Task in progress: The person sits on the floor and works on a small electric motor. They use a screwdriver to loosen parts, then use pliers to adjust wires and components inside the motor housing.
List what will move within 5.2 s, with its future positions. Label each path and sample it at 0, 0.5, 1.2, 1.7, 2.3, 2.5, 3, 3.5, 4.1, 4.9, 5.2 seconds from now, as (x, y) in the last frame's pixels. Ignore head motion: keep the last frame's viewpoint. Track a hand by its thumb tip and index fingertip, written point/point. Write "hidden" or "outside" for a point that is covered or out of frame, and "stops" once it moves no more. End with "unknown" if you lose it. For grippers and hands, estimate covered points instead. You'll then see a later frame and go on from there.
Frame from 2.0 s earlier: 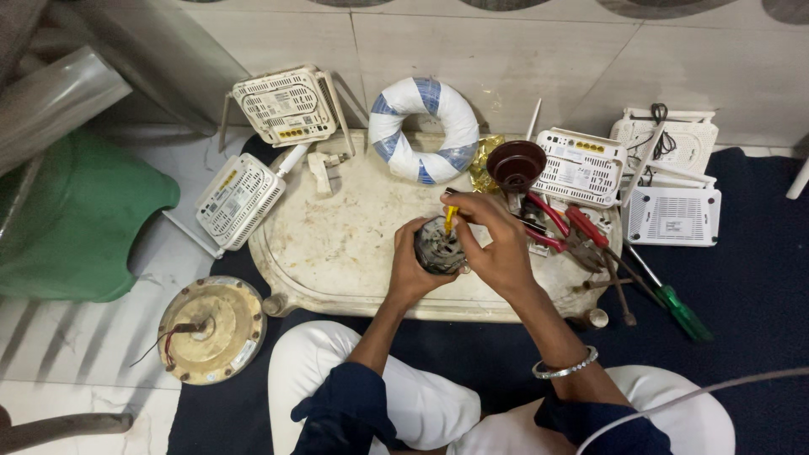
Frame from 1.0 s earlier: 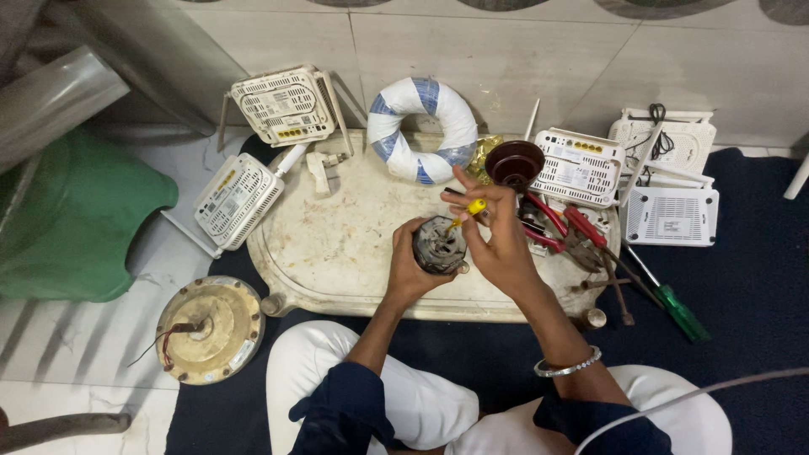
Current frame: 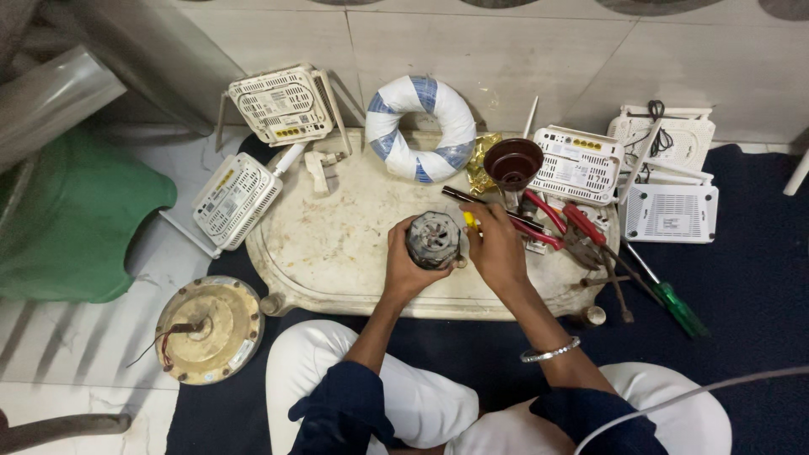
small yellow screwdriver: (470, 220) (474, 232) (468, 235) hidden hidden hidden (467, 251) stops
gray vented motor cover: (434, 240) (433, 239) (433, 238) (430, 241) (431, 240) (430, 240) (432, 240) (426, 237) (427, 238) (438, 232) (446, 225)
small metal screw: hidden hidden hidden hidden hidden (438, 237) (470, 220) hidden hidden hidden hidden
right hand: (469, 230)/(465, 206) (475, 242)/(469, 217) (470, 241)/(468, 223) (435, 240)/(436, 226) (434, 237)/(444, 230) (436, 237)/(441, 229) (448, 222)/(449, 215) (464, 245)/(464, 243) (461, 227)/(461, 224) (423, 258)/(440, 201) (426, 246)/(448, 190)

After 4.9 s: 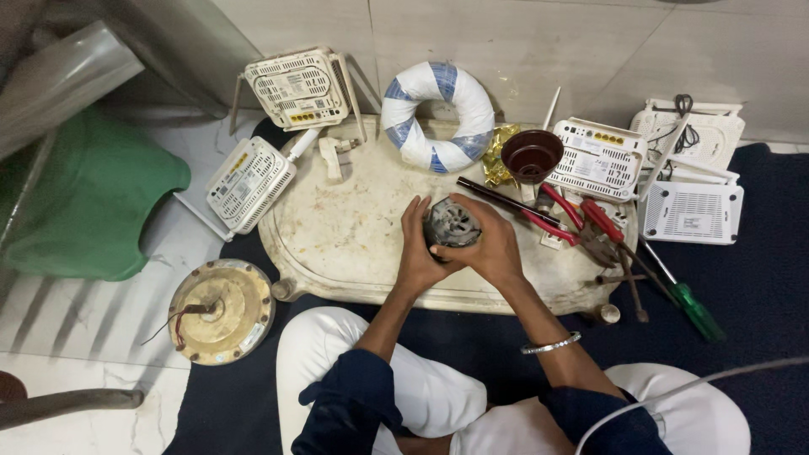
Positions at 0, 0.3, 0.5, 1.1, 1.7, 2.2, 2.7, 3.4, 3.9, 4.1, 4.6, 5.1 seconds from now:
gray vented motor cover: (451, 225) (460, 219) (463, 213) (456, 217) (453, 218) (447, 217) (442, 222) (450, 216) (452, 214) (450, 215) (451, 211) (459, 213)
right hand: (436, 251)/(455, 194) (439, 239)/(464, 183) (442, 236)/(467, 182) (435, 242)/(460, 182) (431, 242)/(457, 181) (426, 248)/(460, 182) (423, 257)/(459, 188) (429, 250)/(465, 185) (442, 232)/(467, 184) (465, 208)/(464, 180) (449, 255)/(469, 176) (449, 249)/(476, 184)

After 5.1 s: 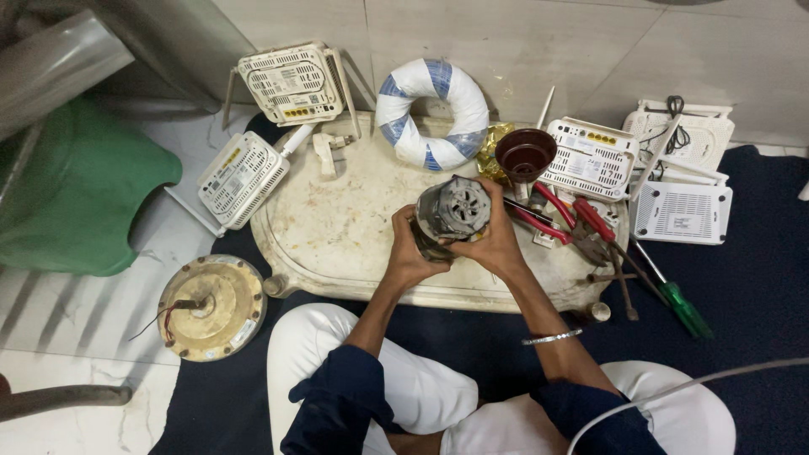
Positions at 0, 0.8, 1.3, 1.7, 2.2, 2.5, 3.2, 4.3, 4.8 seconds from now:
left hand: (452, 261)/(416, 206) (451, 261)/(415, 208) (449, 252)/(412, 223) (433, 253)/(420, 240) (428, 231)/(423, 232) (429, 227)/(422, 226) (424, 232)/(419, 223) (427, 215)/(424, 188) (432, 222)/(427, 191)
right hand: (445, 246)/(473, 181) (434, 251)/(462, 183) (437, 247)/(468, 186) (436, 245)/(472, 186) (432, 245)/(473, 184) (432, 240)/(476, 182) (428, 239)/(469, 185) (433, 238)/(475, 180) (434, 240)/(477, 181)

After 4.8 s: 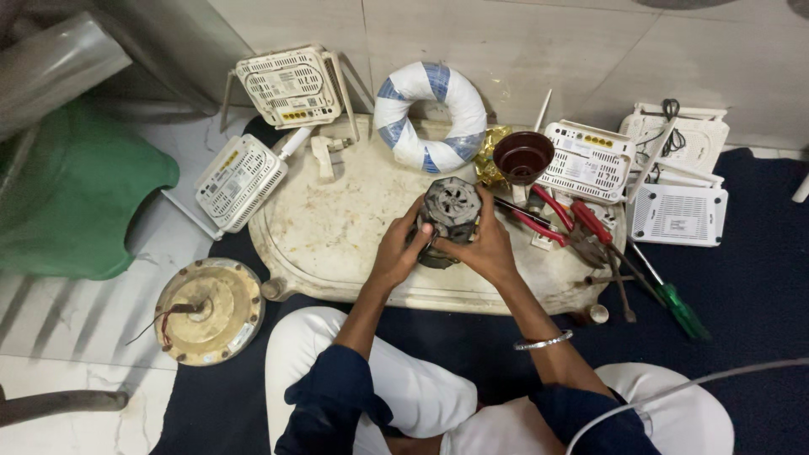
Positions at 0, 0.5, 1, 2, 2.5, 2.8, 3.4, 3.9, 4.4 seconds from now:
gray vented motor cover: (451, 207) (454, 202) (453, 198) (458, 191) (452, 193) stops
left hand: (431, 224)/(426, 194) (402, 214)/(422, 189) (419, 221)/(422, 198) (417, 211)/(424, 198) (438, 227)/(432, 200) (434, 224)/(429, 208) (432, 225)/(427, 204) (399, 221)/(409, 193) (407, 211)/(405, 210)
right hand: (433, 242)/(475, 183) (434, 238)/(471, 179) (446, 221)/(461, 186) (465, 206)/(465, 188) (457, 209)/(457, 193) (453, 214)/(458, 191) (450, 217)/(459, 188) (453, 214)/(469, 182) (445, 222)/(465, 181)

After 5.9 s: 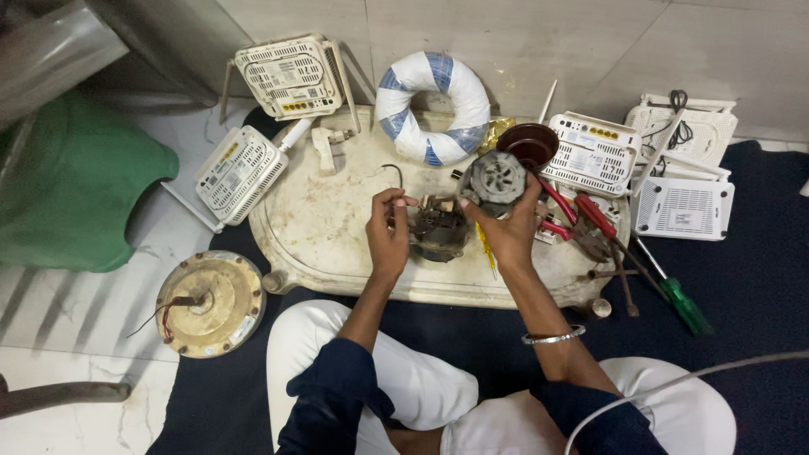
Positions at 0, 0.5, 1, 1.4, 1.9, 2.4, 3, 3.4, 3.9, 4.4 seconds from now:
gray vented motor cover: (494, 183) (488, 179) (454, 178) (454, 178) (454, 178) (454, 178) (454, 178) (456, 179) (446, 169) (431, 176)
left hand: (401, 202)/(402, 193) (417, 206)/(418, 193) (418, 205)/(418, 193) (420, 208)/(422, 195) (421, 208)/(418, 188) (423, 214)/(422, 191) stops
right hand: (462, 206)/(522, 172) (467, 207)/(515, 171) (465, 211)/(482, 178) (465, 219)/(468, 196) (433, 240)/(460, 203) (434, 246)/(467, 210) (444, 228)/(476, 196) (463, 198)/(475, 186) (457, 196)/(457, 190) (465, 200)/(460, 183)

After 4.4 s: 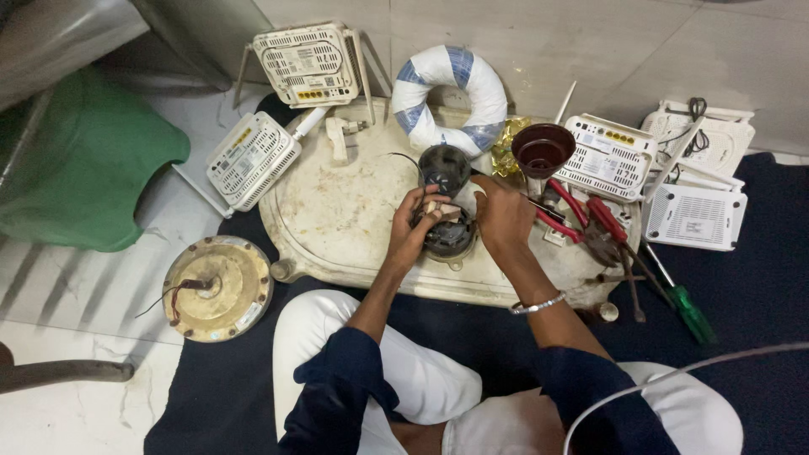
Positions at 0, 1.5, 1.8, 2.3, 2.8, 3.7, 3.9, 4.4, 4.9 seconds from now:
left hand: (437, 211)/(437, 189) (424, 209)/(441, 191) (434, 218)/(443, 190) (437, 217)/(439, 194) (438, 215)/(434, 194) (441, 215)/(437, 199) (441, 217)/(448, 203) stops
right hand: (477, 195)/(472, 178) (459, 239)/(451, 205) (463, 241)/(457, 205) (468, 239)/(463, 213) (463, 239)/(466, 207) (464, 235)/(473, 213) stops

